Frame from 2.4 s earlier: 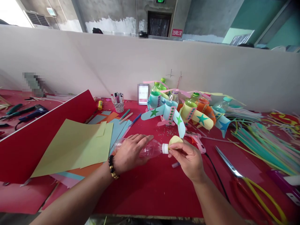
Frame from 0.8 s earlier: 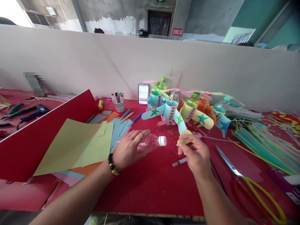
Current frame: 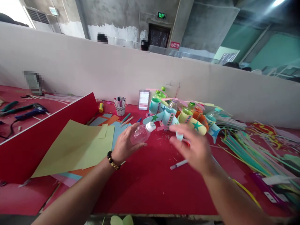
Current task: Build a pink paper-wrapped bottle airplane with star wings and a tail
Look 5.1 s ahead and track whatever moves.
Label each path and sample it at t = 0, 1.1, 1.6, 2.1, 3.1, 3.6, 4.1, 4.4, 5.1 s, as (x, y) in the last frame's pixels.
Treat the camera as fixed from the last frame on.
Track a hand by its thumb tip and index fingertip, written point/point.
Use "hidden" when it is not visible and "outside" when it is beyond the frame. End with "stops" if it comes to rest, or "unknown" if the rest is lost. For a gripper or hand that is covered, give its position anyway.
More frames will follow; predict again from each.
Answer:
clear plastic bottle with white cap: (137, 136) (141, 139) (141, 139) (141, 139) (141, 139) (144, 145) (148, 151) (155, 151) (154, 147)
yellow bottle airplane with green stars: (186, 115) (191, 92) (180, 99) (181, 104) stops
light blue bottle airplane with green stars: (168, 117) (168, 117) (168, 117) (168, 117) (172, 109) stops
white marker with purple end: (180, 164) (180, 164) (180, 164) (180, 164) (180, 164) (180, 164) (180, 164) (180, 164) (172, 173)
left hand: (147, 143)/(140, 124) (147, 146)/(144, 129) (146, 146)/(143, 129) (146, 146)/(143, 130) (148, 147)/(144, 129) (150, 151)/(149, 134) (158, 160)/(161, 143) (167, 159)/(170, 144) (165, 178)/(164, 166)
right hand: (172, 138)/(168, 128) (205, 71)/(205, 69) (181, 88)/(183, 87) unknown

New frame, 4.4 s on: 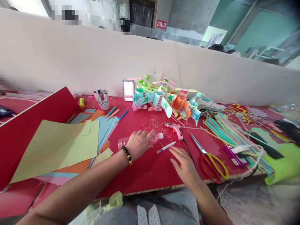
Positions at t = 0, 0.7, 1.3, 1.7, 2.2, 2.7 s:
white marker with purple end: (166, 148) (157, 156) (168, 141) (163, 141) (153, 147) (152, 153)
small clear marker cap: (159, 151) hidden hidden (130, 149) (135, 150) (137, 155)
left hand: (152, 146)/(154, 132) (149, 162)/(148, 152) (126, 150)/(126, 152) (124, 147)/(126, 147) (130, 148)/(128, 151) (132, 155)/(129, 160)
right hand: (173, 158)/(168, 150) (164, 158)/(155, 156) (166, 145)/(162, 143) (165, 139)/(164, 138) (157, 146)/(156, 145) (157, 150)/(157, 148)

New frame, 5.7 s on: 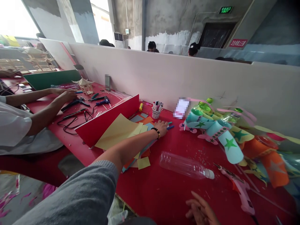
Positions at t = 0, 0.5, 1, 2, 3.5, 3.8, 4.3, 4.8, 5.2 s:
teal pen: hidden (171, 123) (163, 124) stops
left hand: (168, 130)/(167, 125) (171, 129)/(173, 125) (138, 145)/(142, 133) (126, 219)/(132, 212) unknown

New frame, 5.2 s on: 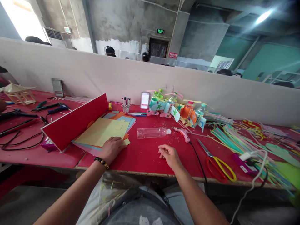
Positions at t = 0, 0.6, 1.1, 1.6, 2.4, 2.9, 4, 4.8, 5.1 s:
clear plastic bottle with white cap: (152, 133) (152, 133) (152, 133) (152, 133) (152, 133) (152, 133) (152, 133) (148, 121) (108, 123)
pink paper sheet: (91, 151) (91, 151) (91, 151) (91, 151) (105, 135) (102, 132) (160, 148) (176, 165) (173, 164)
stack of colored paper with yellow top sheet: (103, 133) (103, 133) (103, 128) (104, 129) (102, 128) (100, 127) (107, 131) (110, 135) (110, 135)
left hand: (126, 145)/(124, 145) (120, 140)/(121, 143) (102, 138)/(108, 135) (120, 141)/(117, 139) (108, 134)/(108, 135) (106, 133)/(107, 134) (121, 136)/(119, 140) (139, 129)/(139, 118) (109, 130)/(104, 122)
right hand: (160, 149)/(158, 148) (159, 149)/(158, 148) (159, 149)/(159, 149) (159, 150)/(159, 149) (119, 144)/(118, 140) (112, 140)/(114, 138) (185, 169)/(182, 166) (196, 190)/(192, 185) (180, 187)/(178, 187)

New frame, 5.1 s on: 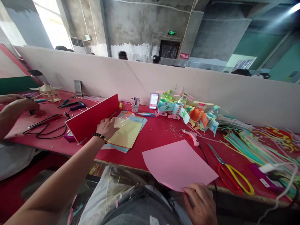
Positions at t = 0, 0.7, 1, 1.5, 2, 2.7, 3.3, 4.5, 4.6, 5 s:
clear plastic bottle with white cap: (119, 121) (113, 125) stops
pink paper sheet: (179, 165) (164, 158) (167, 159) (166, 159) (167, 162) (168, 154) (168, 156) stops
left hand: (119, 127)/(115, 120) (143, 173)/(151, 157) (148, 175)/(150, 154) (146, 173)/(142, 152) (139, 170)/(138, 164) (140, 158)/(137, 158) (142, 150)/(140, 149) stops
right hand: (186, 191)/(183, 190) (174, 179)/(174, 164) (186, 194)/(184, 176) (196, 189)/(187, 173) (196, 189)/(190, 179) (196, 168)/(198, 179) (196, 164)/(196, 170) (194, 166)/(196, 171) stops

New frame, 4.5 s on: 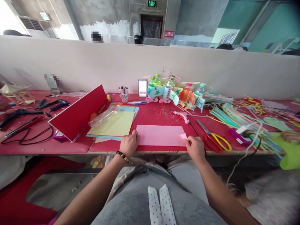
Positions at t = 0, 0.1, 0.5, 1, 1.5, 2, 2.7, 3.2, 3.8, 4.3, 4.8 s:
left hand: (138, 136)/(136, 136) (138, 136)/(136, 136) (138, 136)/(136, 136) (145, 141)/(147, 142) (156, 151)/(160, 142) (156, 151)/(160, 142) (157, 152)/(160, 142) (156, 151)/(161, 142) (156, 152)/(160, 143) (157, 151)/(160, 142) (150, 147)/(153, 139)
right hand: (186, 139)/(187, 143) (186, 139)/(188, 143) (186, 140)/(188, 144) (187, 140)/(188, 143) (187, 141)/(187, 143) (187, 140)/(187, 142) (188, 141)/(185, 138) (169, 149)/(168, 140) (163, 156)/(163, 143) (166, 155)/(165, 143) (175, 153)/(173, 138)

